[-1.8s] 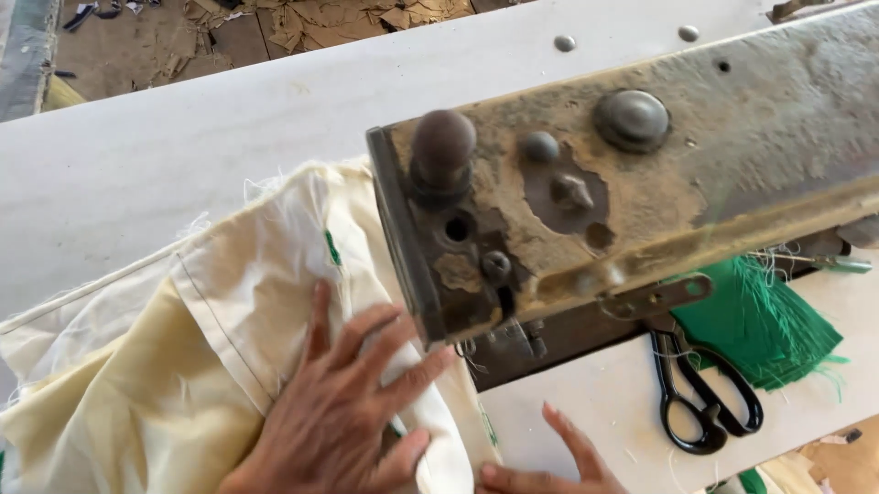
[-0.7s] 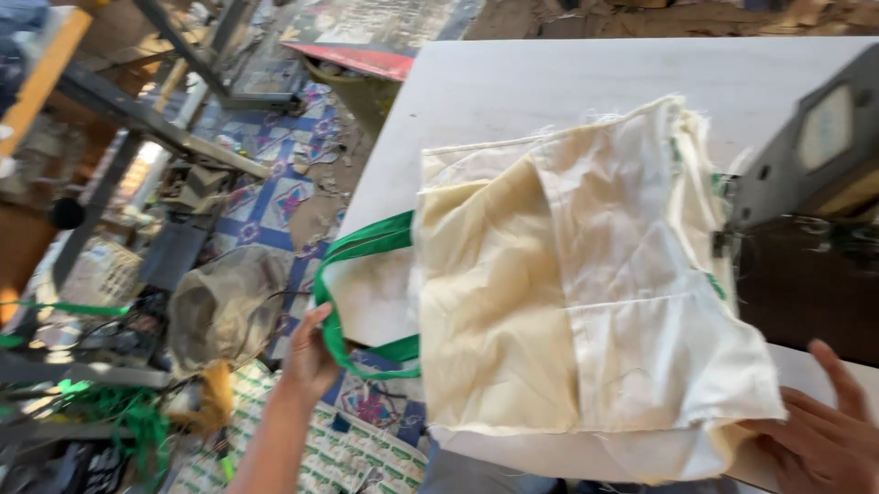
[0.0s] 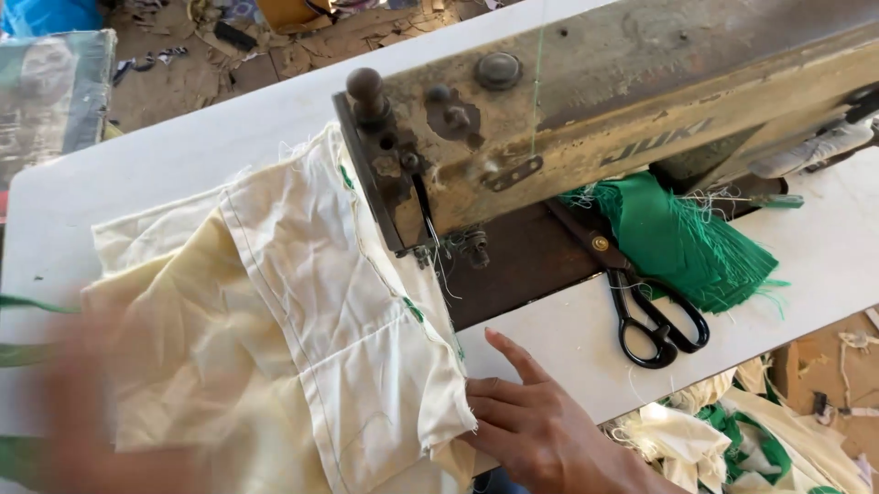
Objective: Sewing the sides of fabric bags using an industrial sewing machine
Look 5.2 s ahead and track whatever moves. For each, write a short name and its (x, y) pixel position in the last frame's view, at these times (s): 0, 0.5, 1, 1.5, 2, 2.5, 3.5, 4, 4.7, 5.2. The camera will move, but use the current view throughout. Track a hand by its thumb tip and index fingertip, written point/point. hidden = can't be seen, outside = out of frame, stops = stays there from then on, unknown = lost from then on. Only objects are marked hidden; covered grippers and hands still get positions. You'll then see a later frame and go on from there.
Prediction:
cream fabric bag with green handles: (275, 343) (268, 331) (264, 313) (267, 283) (248, 252) (248, 267) (246, 252) (252, 247) (242, 256) (242, 262)
left hand: (396, 421)/(383, 350) (410, 345)/(425, 314) (417, 337)/(430, 294) (413, 317)/(426, 293) (401, 301)/(409, 274) (440, 326)/(425, 290) (408, 294)/(418, 301) (401, 277)/(381, 304) (416, 292)/(411, 297) (411, 286)/(411, 277)
right hand: (460, 428)/(468, 438) (469, 435)/(453, 417) (470, 416)/(456, 404) (458, 359)/(448, 350) (447, 325)/(429, 316) (465, 297)/(432, 304) (453, 298)/(442, 314) (452, 315)/(457, 291) (448, 290)/(445, 293) (434, 290)/(429, 287)

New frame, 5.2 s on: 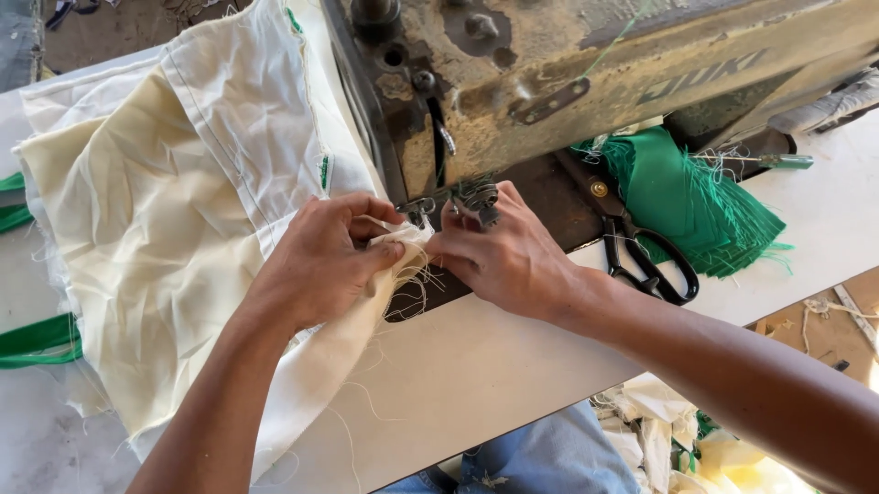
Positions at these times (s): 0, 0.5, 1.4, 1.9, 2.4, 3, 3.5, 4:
cream fabric bag with green handles: (213, 220) (215, 213) (224, 202) (221, 188) (209, 180) (209, 181) (203, 188) (207, 180)
left hand: (405, 247)/(404, 238) (411, 265)/(414, 258) (428, 288)/(433, 272) (406, 316)/(422, 261) (397, 288)/(406, 251) (400, 241)/(379, 265) (399, 239)/(388, 258) (408, 266)/(408, 246)
right hand: (430, 252)/(424, 249) (453, 310)/(444, 271) (447, 343)/(448, 272) (450, 345)/(441, 272) (446, 323)/(426, 253) (449, 328)/(436, 248) (443, 332)/(426, 240) (443, 335)/(434, 245)

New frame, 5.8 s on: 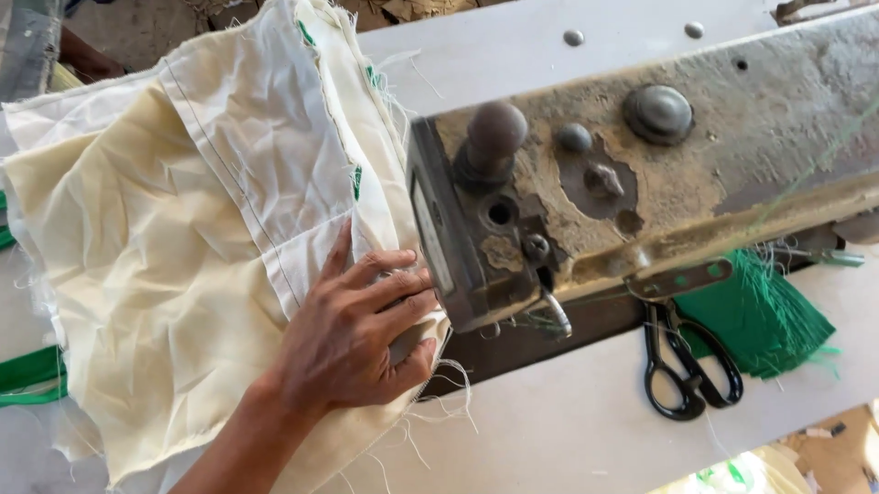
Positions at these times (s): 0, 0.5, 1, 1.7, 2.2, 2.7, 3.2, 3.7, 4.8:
cream fabric bag with green handles: (227, 247) (234, 253) (330, 489) outside outside outside outside outside outside
left hand: (432, 339)/(436, 314) (319, 265)/(284, 156) (398, 478)/(314, 386) (376, 292)/(380, 275) (393, 341)/(383, 289) outside outside outside outside

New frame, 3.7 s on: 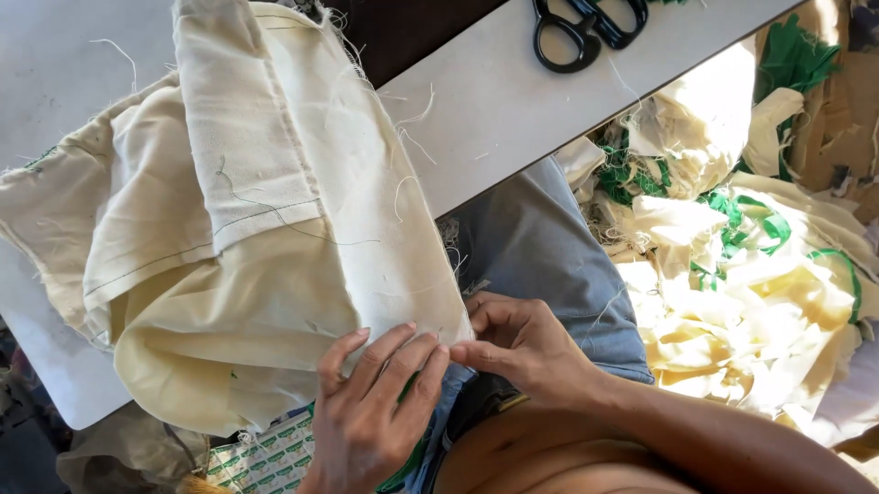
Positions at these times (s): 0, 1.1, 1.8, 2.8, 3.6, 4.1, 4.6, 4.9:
cream fabric bag with green handles: (240, 233) (260, 234) (211, 252) (215, 230) (222, 219) (224, 234) (213, 214) (196, 206)
left hand: (436, 355)/(446, 351) (471, 355)/(469, 352) (437, 331)/(437, 320) (300, 51)/(273, 27) (283, 32)/(290, 38) (280, 48)/(292, 43) (274, 52)/(281, 48) (322, 93)/(311, 42)
right hand: (452, 347)/(465, 351) (478, 347)/(467, 311) (462, 360)/(450, 349) unknown

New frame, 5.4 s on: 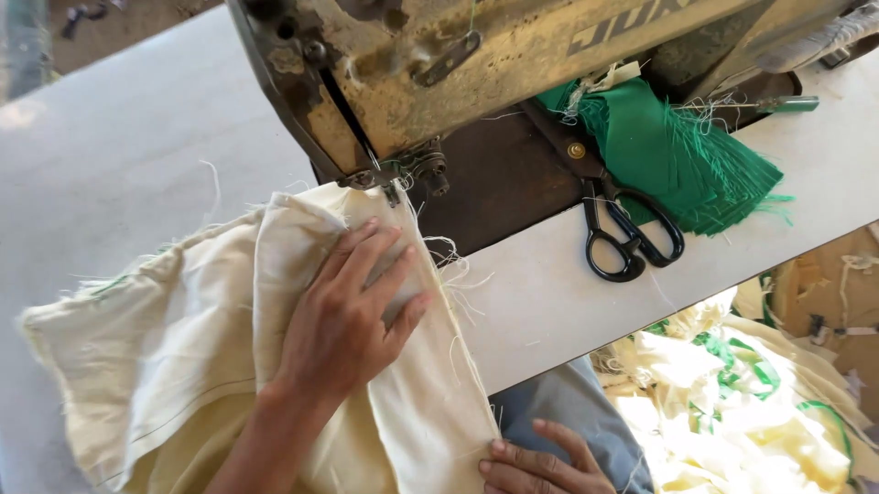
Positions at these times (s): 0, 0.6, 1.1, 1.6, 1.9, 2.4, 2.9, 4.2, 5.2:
cream fabric bag with green handles: (275, 377) (256, 332) (283, 328) (282, 325) (255, 325) (226, 274) (215, 241) (221, 257) (220, 262)
left hand: (425, 290)/(414, 255) (415, 257)/(389, 238) (399, 289)/(414, 269) (421, 305)/(434, 287) (411, 305)/(427, 279) (404, 286)/(415, 250) (408, 282)/(416, 257) (438, 363)/(434, 280) (409, 341)/(428, 285)
right hand: (487, 490)/(477, 475) (487, 440)/(466, 425) (375, 292)/(390, 227) (494, 441)/(488, 433) (472, 417)/(467, 417) (453, 369)/(441, 360) (439, 318)/(425, 318) (432, 313)/(437, 297) outside

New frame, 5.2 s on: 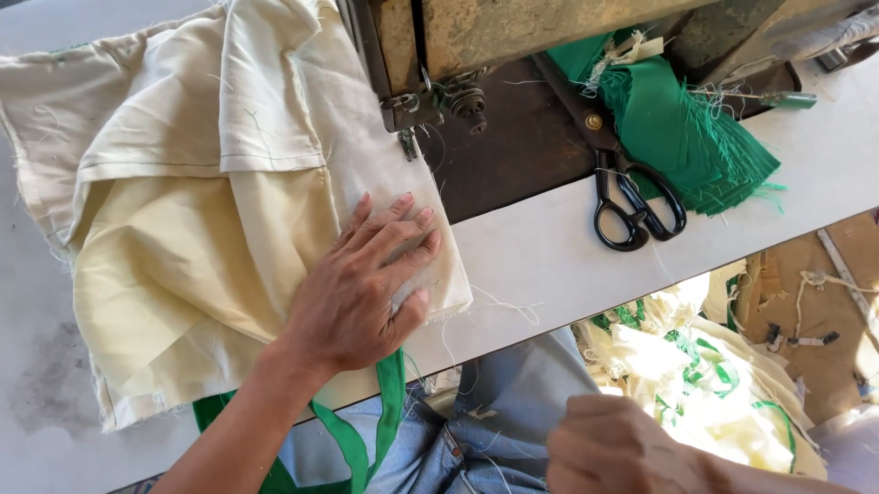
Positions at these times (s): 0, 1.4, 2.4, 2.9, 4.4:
cream fabric bag with green handles: (233, 192) (247, 180) (217, 111) (208, 74) (179, 44)
left hand: (418, 292)/(439, 240) (436, 309)/(445, 238) (398, 250)/(421, 204) (387, 223)/(407, 175) (378, 199)/(398, 162)
right hand: (532, 469)/(583, 476) (490, 345)/(471, 294) (460, 285)/(444, 234) (451, 253)/(418, 179) (731, 147)/(805, 53)

